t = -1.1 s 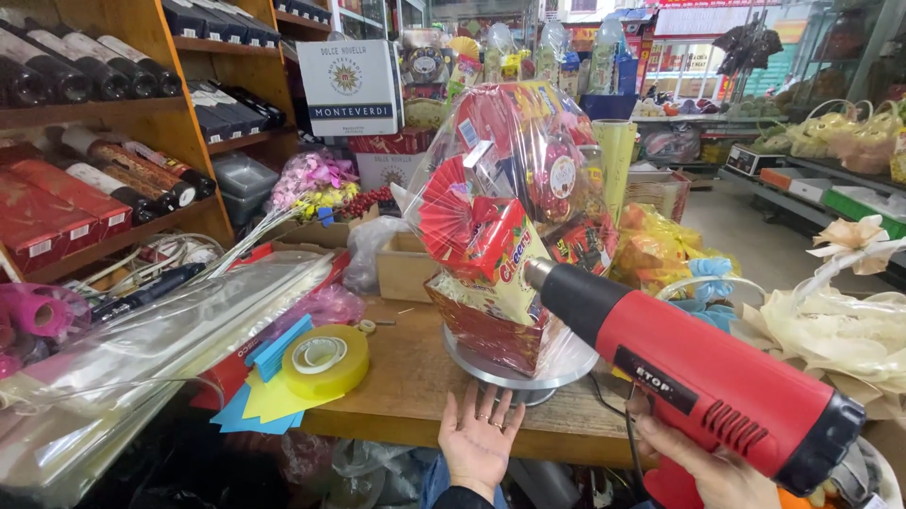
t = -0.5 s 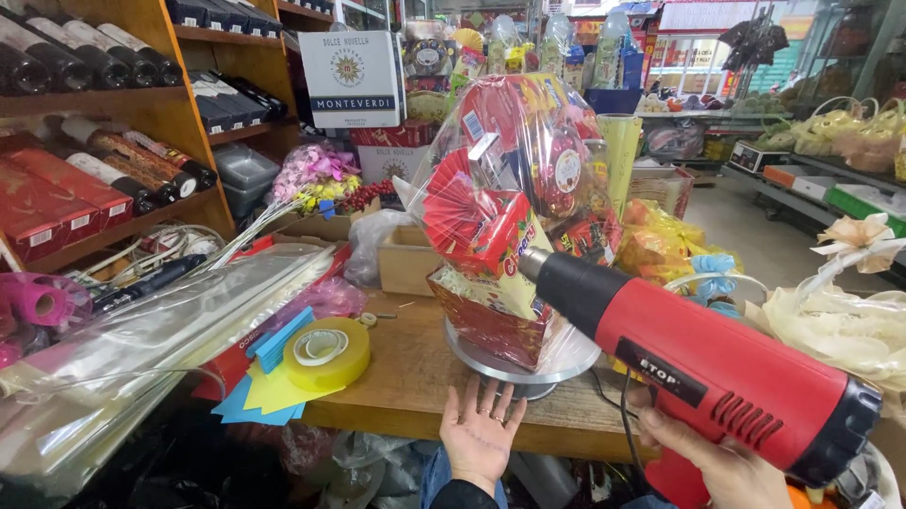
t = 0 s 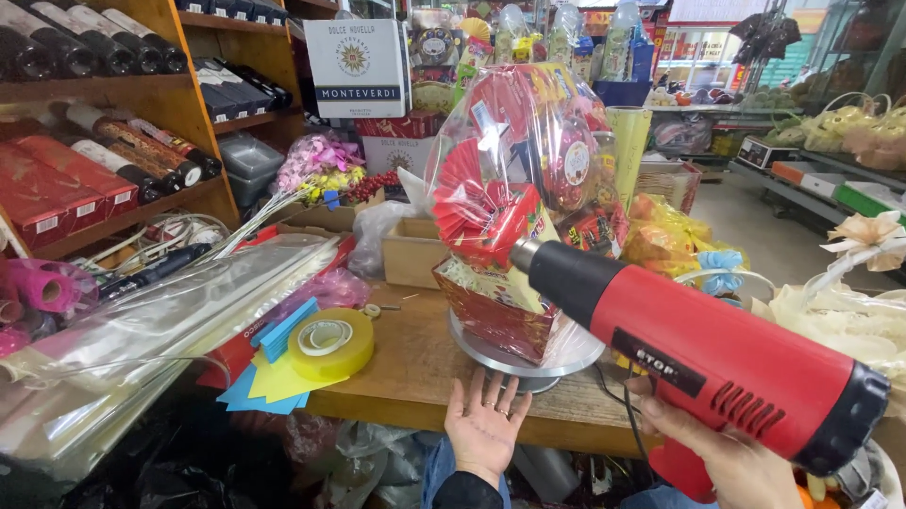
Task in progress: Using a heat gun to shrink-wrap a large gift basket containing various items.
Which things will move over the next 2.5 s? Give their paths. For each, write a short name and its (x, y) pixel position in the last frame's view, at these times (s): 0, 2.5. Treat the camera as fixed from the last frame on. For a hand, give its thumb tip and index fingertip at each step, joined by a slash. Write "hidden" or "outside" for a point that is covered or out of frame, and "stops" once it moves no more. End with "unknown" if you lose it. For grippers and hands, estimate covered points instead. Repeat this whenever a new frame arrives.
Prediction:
red and black heat gun: (704, 353) (806, 434)
large plastic-wrapped gift basket: (521, 212) (555, 210)
left hand: (455, 380)/(482, 369) (534, 378)/(556, 372)
right hand: (651, 400)/(658, 368) (725, 455)/(747, 434)

